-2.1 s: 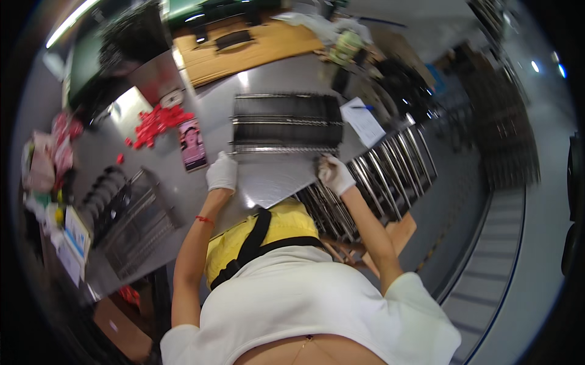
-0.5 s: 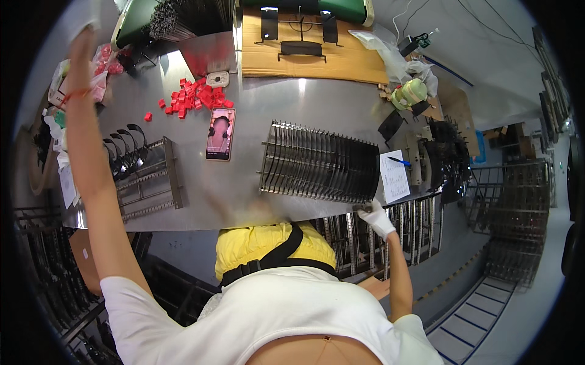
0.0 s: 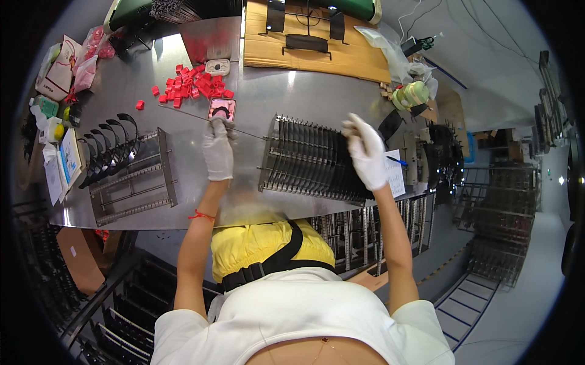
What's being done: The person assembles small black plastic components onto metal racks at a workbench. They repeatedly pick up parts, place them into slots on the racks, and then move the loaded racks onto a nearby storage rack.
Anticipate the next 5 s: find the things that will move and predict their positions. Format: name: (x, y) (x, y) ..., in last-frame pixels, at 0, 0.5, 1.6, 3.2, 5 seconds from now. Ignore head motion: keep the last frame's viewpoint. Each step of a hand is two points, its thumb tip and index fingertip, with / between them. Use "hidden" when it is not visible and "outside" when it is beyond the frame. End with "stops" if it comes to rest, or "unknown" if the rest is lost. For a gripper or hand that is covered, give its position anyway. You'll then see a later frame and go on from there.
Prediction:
metal rack filled with black plates: (315, 161) (318, 165) (320, 161) (294, 168) (357, 145)
thin metal rod: (218, 123) (258, 109) (263, 116) hidden hidden
small tan block: hidden hidden hidden (379, 85) (441, 211)
left hand: (213, 116)/(223, 121) (229, 87)/(238, 91) (261, 108)/(262, 117) (236, 194)/(239, 197) (428, 92)/(432, 91)
right hand: (352, 137)/(351, 118) (303, 134)/(287, 118) (348, 141)/(342, 121) (376, 94)/(378, 94) (494, 222)/(486, 226)

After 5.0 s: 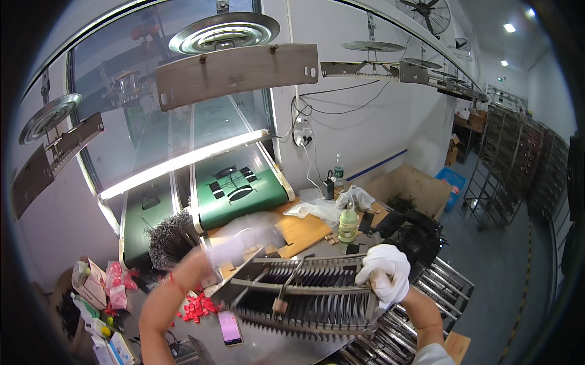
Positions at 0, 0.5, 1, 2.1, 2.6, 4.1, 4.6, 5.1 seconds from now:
metal rack filled with black plates: (300, 297) (344, 257) (262, 120) (254, 105) hidden hidden hidden hidden
small tan block: (280, 306) (334, 248) (214, 97) hidden hidden hidden hidden hidden
slotted metal rack: (238, 75) (245, 155) (214, 293) (304, 324) (311, 319) stops
black cross-shaped wire holder: (252, 245) (252, 245) (252, 245) (252, 245) (252, 245) (192, 328) (185, 352) (185, 347)
glossy black plastic plate: (270, 235) (270, 235) (270, 235) (270, 235) (270, 235) (279, 308) (264, 322) (264, 322)
glossy black plastic plate: (249, 230) (249, 230) (249, 230) (249, 230) (249, 230) (197, 291) (198, 318) (272, 300)
glossy black plastic plate: (232, 254) (232, 254) (232, 254) (232, 254) (232, 254) (146, 317) (143, 334) (191, 321)
glossy black plastic plate: (262, 261) (262, 261) (262, 261) (262, 261) (262, 261) outside outside (143, 359)
left hand: (269, 256)/(278, 250) (241, 127)/(251, 135) (205, 275)/(211, 271) (313, 321)/(307, 318) (313, 321)/(308, 317) (198, 320)/(202, 301) (171, 343)/(186, 323) (194, 330)/(205, 320)
right hand: (366, 271)/(362, 280) (415, 247)/(415, 261) (294, 34)/(310, 59) (349, 134)/(345, 133) (411, 232)/(415, 234) (281, 321)/(279, 301) (269, 333)/(274, 319) (271, 316)/(265, 307)

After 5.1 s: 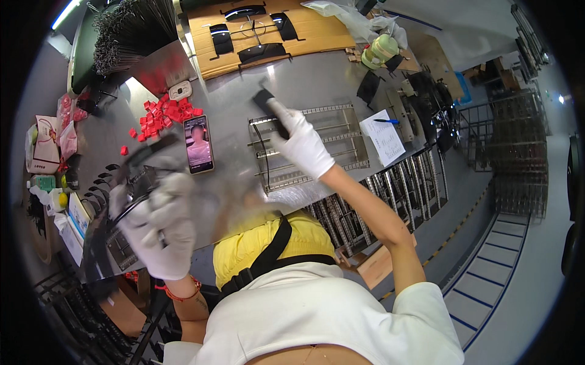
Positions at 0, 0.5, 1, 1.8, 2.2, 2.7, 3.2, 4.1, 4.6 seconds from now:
black cross-shaped wire holder: (142, 194) (168, 214) (119, 232) (145, 187) (132, 179) (475, 7) hidden hidden hidden
black cross-shaped wire holder: (253, 32) (253, 32) (253, 32) (253, 32) (253, 32) (253, 32) (251, 36) (159, 148) (158, 187)
glossy black plastic plate: (272, 111) (262, 140) (267, 154) stops
glossy black plastic plate: (146, 155) (150, 143) (284, 112) (277, 139) (274, 152) stops
glossy black plastic plate: (96, 251) (103, 242) (118, 268) (209, 145) (279, 132) hidden hidden (279, 151) (279, 151)
glossy black plastic plate: (284, 26) (284, 26) (284, 26) (284, 26) (284, 26) (284, 26) (276, 23) (298, 134) (291, 141)
glossy black plastic plate: (245, 13) (245, 13) (245, 13) (245, 13) (245, 13) (245, 13) (245, 13) (172, 89) (182, 130)
glossy black plastic plate: (221, 38) (221, 38) (221, 38) (221, 38) (221, 38) (221, 38) (221, 38) (97, 166) (89, 172)
glossy black plastic plate: (261, 53) (261, 53) (261, 53) (261, 53) (261, 53) (261, 53) (261, 53) (167, 238) (139, 275)
left hand: (149, 183)/(167, 160) (137, 191)/(193, 178) (119, 221)/(135, 177) (152, 169)/(124, 164) (138, 179)/(109, 166) (394, 145)/(374, 69) (203, 209)/(185, 200) (162, 160)/(163, 116) (136, 195)/(156, 140)
right hand: (267, 138)/(261, 122) (259, 158)/(263, 132) (281, 134)/(282, 112) (243, 160)/(246, 125) (285, 156)/(289, 136) (279, 141)/(282, 122) (270, 38)/(288, 17) (300, 142)/(298, 122) (270, 154)/(277, 116)

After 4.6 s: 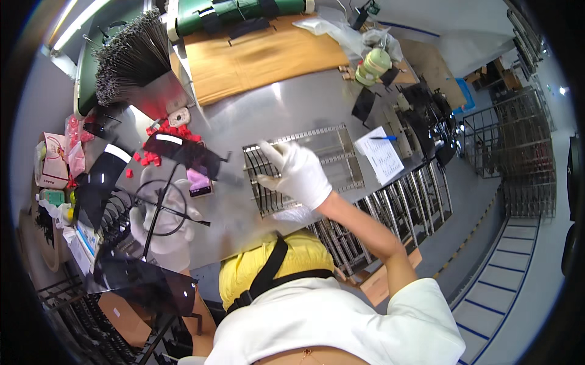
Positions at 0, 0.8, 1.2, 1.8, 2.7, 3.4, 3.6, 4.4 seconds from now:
black cross-shaped wire holder: (160, 206) (156, 221) (218, 224) (112, 215) hidden hidden hidden hidden
black cross-shaped wire holder: (239, 9) (239, 9) (239, 9) (239, 9) (239, 9) (239, 9) (247, 22) (256, 136)
glossy black plastic plate: (286, 165) (277, 175) stops
glossy black plastic plate: (183, 153) (280, 163) (281, 167) (282, 174) stops
glossy black plastic plate: (99, 187) (153, 167) (213, 162) (282, 158) hidden hidden hidden hidden
glossy black plastic plate: (142, 283) (102, 264) (150, 218) (94, 287) hidden hidden hidden hidden
glossy black plastic plate: outside outside outside outside outside outside (279, 15) (321, 154)
glossy black plastic plate: (210, 20) (210, 20) (210, 20) (210, 20) (210, 20) (210, 20) (215, 37) (163, 154)
glossy black plastic plate: (250, 28) (250, 28) (250, 28) (250, 28) (250, 28) (250, 28) (252, 42) (237, 219)
left hand: (138, 215)/(155, 167) (134, 204)/(183, 185) (196, 209)/(235, 202) (100, 219)/(122, 176) (299, 88)/(302, 53) (304, 187)/(302, 161) (310, 190)/(311, 161) (282, 136)/(286, 96)
right hand: (263, 179)/(270, 142) (282, 185)/(286, 170) (262, 173)/(248, 146) (288, 175)/(293, 162) (305, 187)/(308, 182) (278, 43)/(274, 47) (268, 40)/(269, 37) (339, 146)/(338, 122)

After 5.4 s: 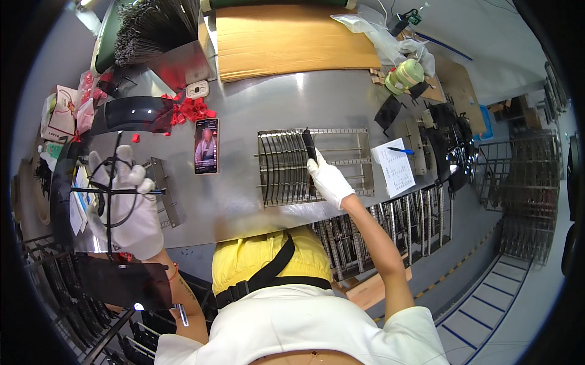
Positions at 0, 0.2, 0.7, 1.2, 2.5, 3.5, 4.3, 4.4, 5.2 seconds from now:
black cross-shaped wire holder: (111, 191) (146, 170) (175, 184) (204, 217) (268, 181) hidden hidden hidden hidden
glossy black plastic plate: (133, 114) (190, 101) (337, 131) hidden hidden hidden hidden hidden hidden
glossy black plastic plate: (62, 192) (90, 145) (163, 136) (216, 134) hidden hidden hidden hidden hidden
glossy black plastic plate: (123, 281) (126, 262) (102, 234) (125, 208) (281, 139) hidden hidden hidden hidden
small black wire holder: hidden hidden hidden hidden hidden hidden (115, 79) (116, 80) (63, 190)
left hand: (90, 209)/(99, 148) (113, 190)/(140, 142) (160, 164)/(207, 147) (174, 192)/(219, 178) (264, 172)/(264, 159) (344, 219)/(332, 204) (125, 245)/(128, 240) (117, 243)/(121, 240) (70, 183)/(81, 180)
right hand: (308, 166)/(313, 163) (294, 152)/(309, 119) (331, 145)/(337, 120) (300, 162)/(303, 131) (286, 166)/(274, 143) (338, 153)/(333, 140) (119, 109)/(123, 86) (119, 105)/(125, 82) (92, 214)/(86, 207)

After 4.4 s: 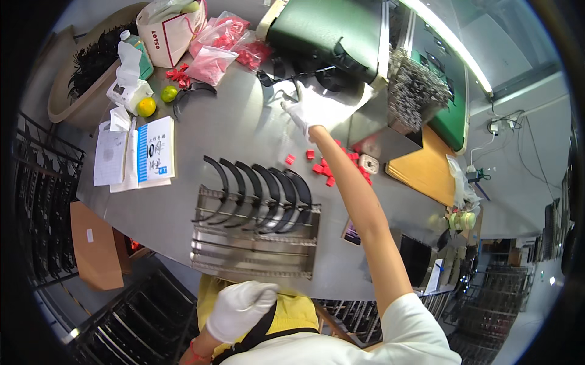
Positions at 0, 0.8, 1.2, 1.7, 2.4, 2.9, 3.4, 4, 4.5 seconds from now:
small black wire holder: (300, 75) (259, 201) (237, 229) (317, 251) (128, 280) (131, 267) (166, 258) (207, 214) (175, 219)
curved black plastic visor: hidden (275, 270) (314, 214) (311, 202) (311, 202) (311, 202) (306, 198) (312, 197) (311, 195)
curved black plastic visor: hidden (209, 173) (194, 200) (307, 275) (215, 275) (213, 277) (211, 269) stops
small wire holder with black visors: (347, 58) (347, 58) (347, 58) (347, 58) (347, 58) (347, 58) (347, 58) (347, 58) (334, 76)
left hand: (277, 296)/(274, 289) (230, 175)/(259, 189) (210, 208)/(227, 204) (300, 249)/(289, 241) (125, 255)/(130, 244) (128, 242)/(134, 229) (155, 237)/(168, 223) (201, 218)/(212, 206) (185, 230)/(186, 211)
right hand: (282, 103)/(298, 84) (274, 256)/(269, 243) (321, 196)/(323, 195) (333, 212)/(325, 208) (222, 264)/(227, 254) (219, 262)/(222, 249) (309, 203)/(309, 194) (316, 186)/(318, 184) (338, 66)/(346, 56)

